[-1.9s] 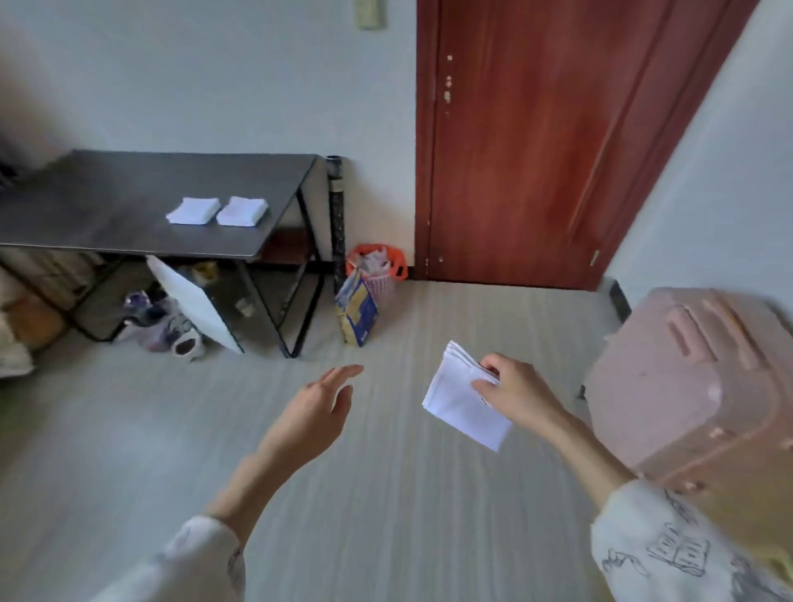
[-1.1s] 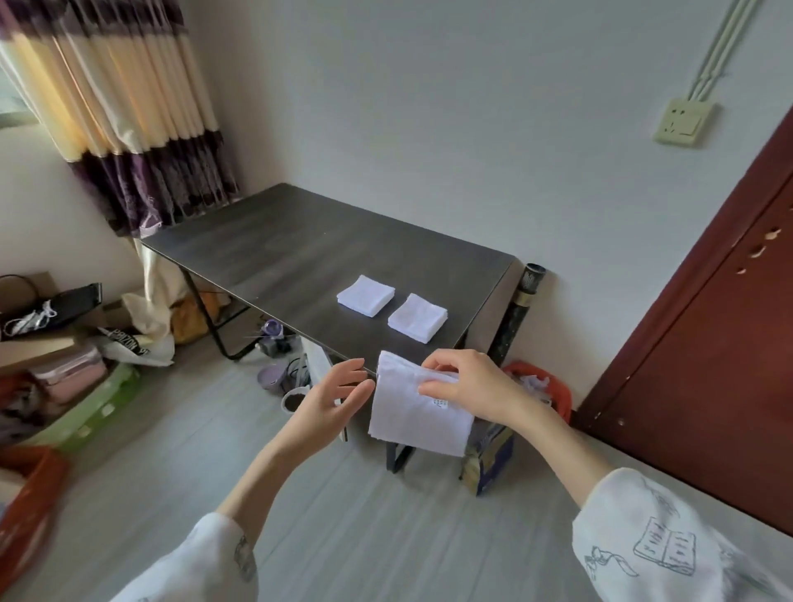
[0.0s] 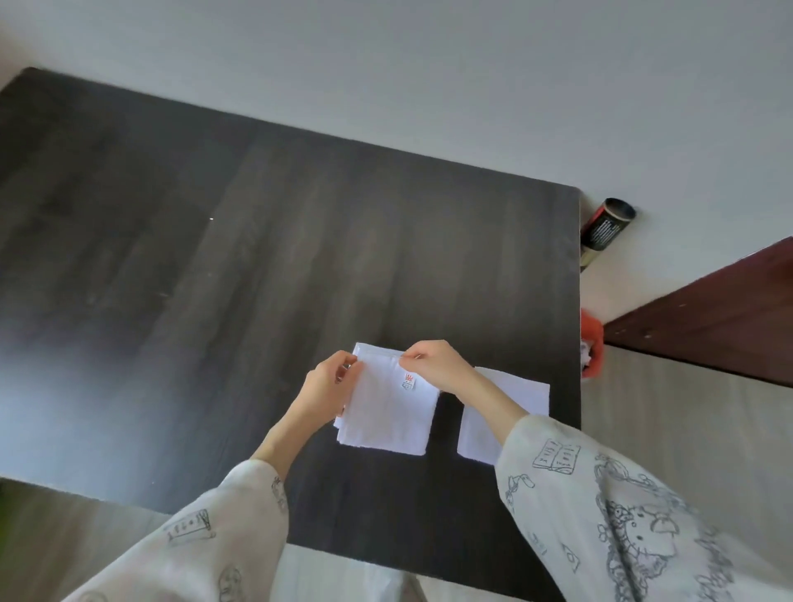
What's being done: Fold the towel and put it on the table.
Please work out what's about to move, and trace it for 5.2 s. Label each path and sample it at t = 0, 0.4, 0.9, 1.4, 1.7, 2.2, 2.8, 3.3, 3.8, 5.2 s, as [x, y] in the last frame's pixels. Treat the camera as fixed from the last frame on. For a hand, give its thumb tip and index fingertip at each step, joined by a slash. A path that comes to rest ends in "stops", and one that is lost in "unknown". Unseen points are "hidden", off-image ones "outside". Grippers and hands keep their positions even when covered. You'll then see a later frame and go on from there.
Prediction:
left hand: [356, 362]/[360, 364] [354, 356]/[356, 359] [382, 359]/[388, 344] outside unknown
right hand: [405, 360]/[398, 364] [401, 351]/[397, 355] [471, 372]/[462, 362] outside unknown

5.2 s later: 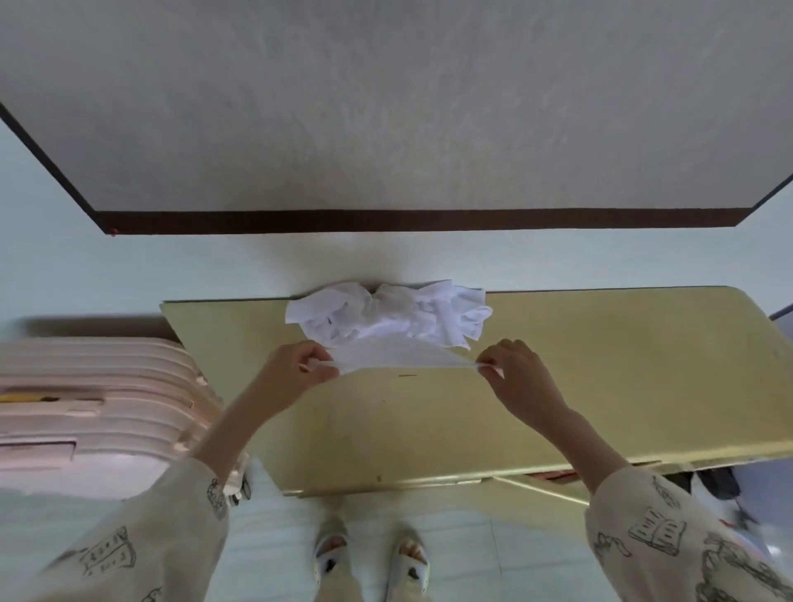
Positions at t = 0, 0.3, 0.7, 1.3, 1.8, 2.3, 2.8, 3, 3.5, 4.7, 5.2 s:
small white towel: [396, 355] [397, 429] [396, 431] [396, 432] [396, 430] [395, 432] [395, 431] [391, 428] [390, 431] [421, 419] [426, 425]
left hand: [335, 373]/[328, 373] [339, 460]/[340, 460] [334, 404]/[336, 406] [335, 396]/[328, 401] [338, 390]/[319, 389] [378, 432]/[374, 408] [374, 429]/[367, 402] [333, 422]/[315, 426] [336, 423]/[324, 430] [442, 408]/[443, 412] [412, 436]/[419, 423]
right hand: [483, 364]/[479, 364] [468, 440]/[466, 441] [452, 397]/[453, 405] [449, 386]/[449, 397] [447, 384]/[458, 394] [404, 421]/[413, 398] [408, 423]/[419, 399] [396, 414]/[402, 395] [382, 429]/[388, 403] [459, 420]/[449, 423] [454, 412]/[449, 417]

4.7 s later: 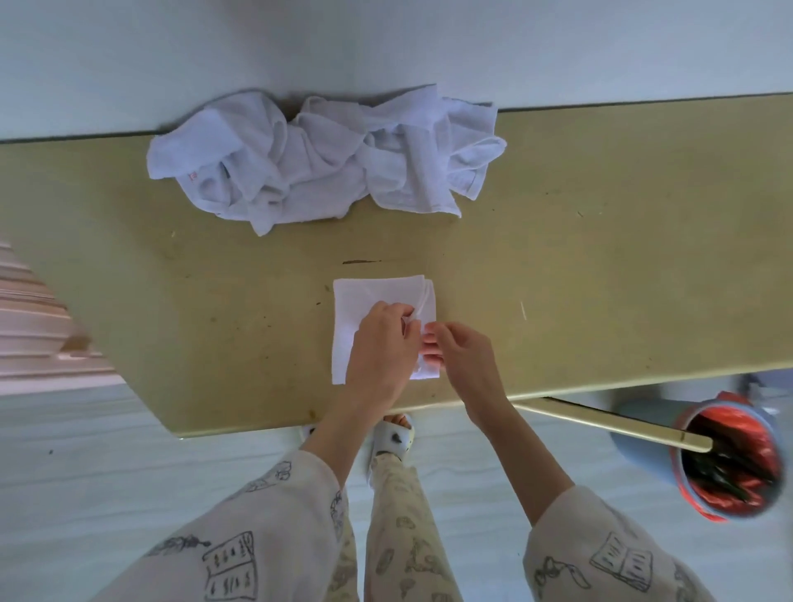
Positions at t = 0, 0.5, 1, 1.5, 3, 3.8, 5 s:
small white towel: [378, 325] [388, 330] [400, 355] [395, 358] [400, 351] [397, 354] [361, 370]
left hand: [408, 311]/[412, 315] [363, 351]/[375, 331] [364, 312]/[377, 300] [382, 303]/[381, 298] [387, 353]/[390, 320] [396, 392]/[390, 313] [176, 482]/[179, 444]
right hand: [435, 327]/[419, 335] [429, 314]/[422, 318] [440, 322]/[442, 309] [441, 321]/[440, 320] [417, 348]/[432, 311] [415, 340]/[433, 316] [344, 338]/[354, 327]

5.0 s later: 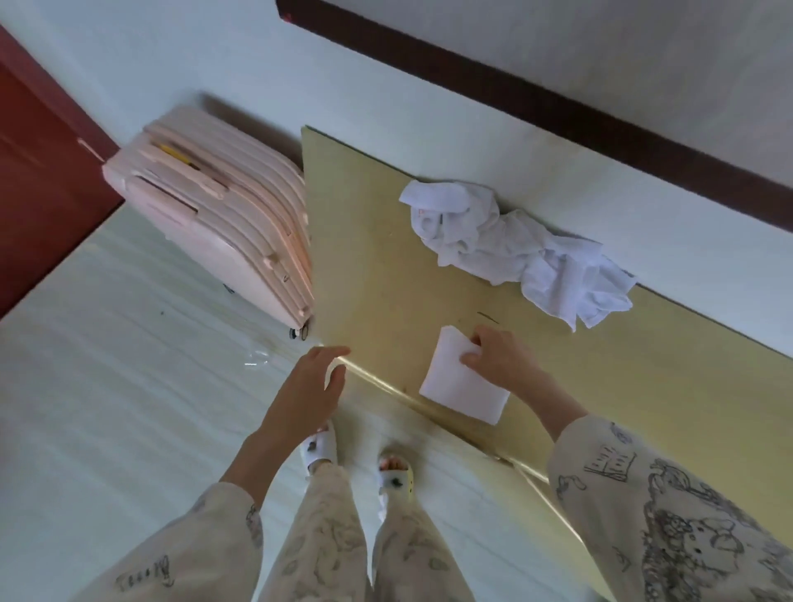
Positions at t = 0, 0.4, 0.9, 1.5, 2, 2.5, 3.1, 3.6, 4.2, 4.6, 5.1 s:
small white towel: [463, 379] [255, 415] hidden hidden hidden hidden outside outside outside outside hidden
left hand: [341, 364]/[350, 346] [98, 477]/[102, 437] unknown
right hand: [466, 352]/[477, 350] [267, 372]/[273, 363] outside unknown

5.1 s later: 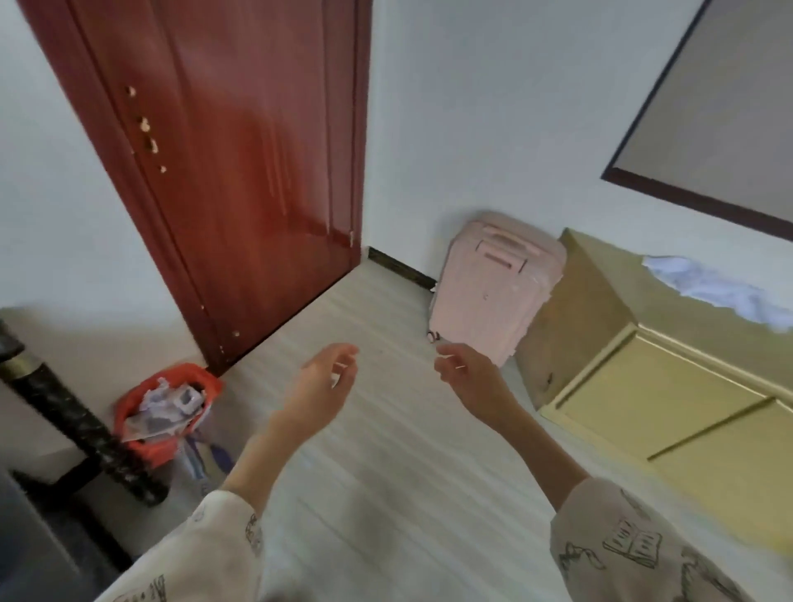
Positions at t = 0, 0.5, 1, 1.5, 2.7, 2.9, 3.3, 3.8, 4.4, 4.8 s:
small white towel: hidden hidden hidden hidden outside outside outside outside [771, 346] [756, 354]
left hand: [354, 364]/[355, 351] [607, 325]/[610, 318] [691, 290]/[688, 292] [725, 303]/[717, 306] outside outside outside/[789, 242] [779, 288]/[778, 288] [731, 317]/[727, 318] [719, 319]/[708, 320]
right hand: [436, 359]/[434, 353] [682, 346]/[674, 344] [752, 313]/[746, 313] [782, 314]/[777, 317] outside outside outside outside outside outside

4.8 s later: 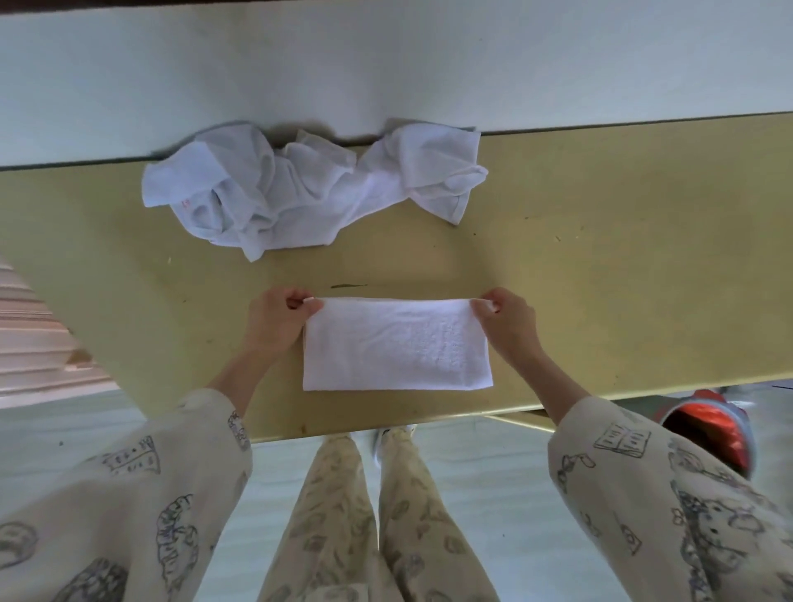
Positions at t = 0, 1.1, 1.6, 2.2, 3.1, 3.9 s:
small white towel: [396, 344] [398, 343] [395, 341] [396, 341] [398, 340] [421, 335]
left hand: [318, 298]/[311, 294] [320, 293]/[311, 297] [332, 328]/[323, 310] [365, 346]/[355, 306] [311, 318]/[303, 323] [393, 299]/[391, 314]
right hand: [480, 301]/[477, 303] [479, 294]/[487, 298] [456, 323]/[457, 303] [422, 336]/[431, 297] [368, 347]/[372, 306] [468, 336]/[455, 328]

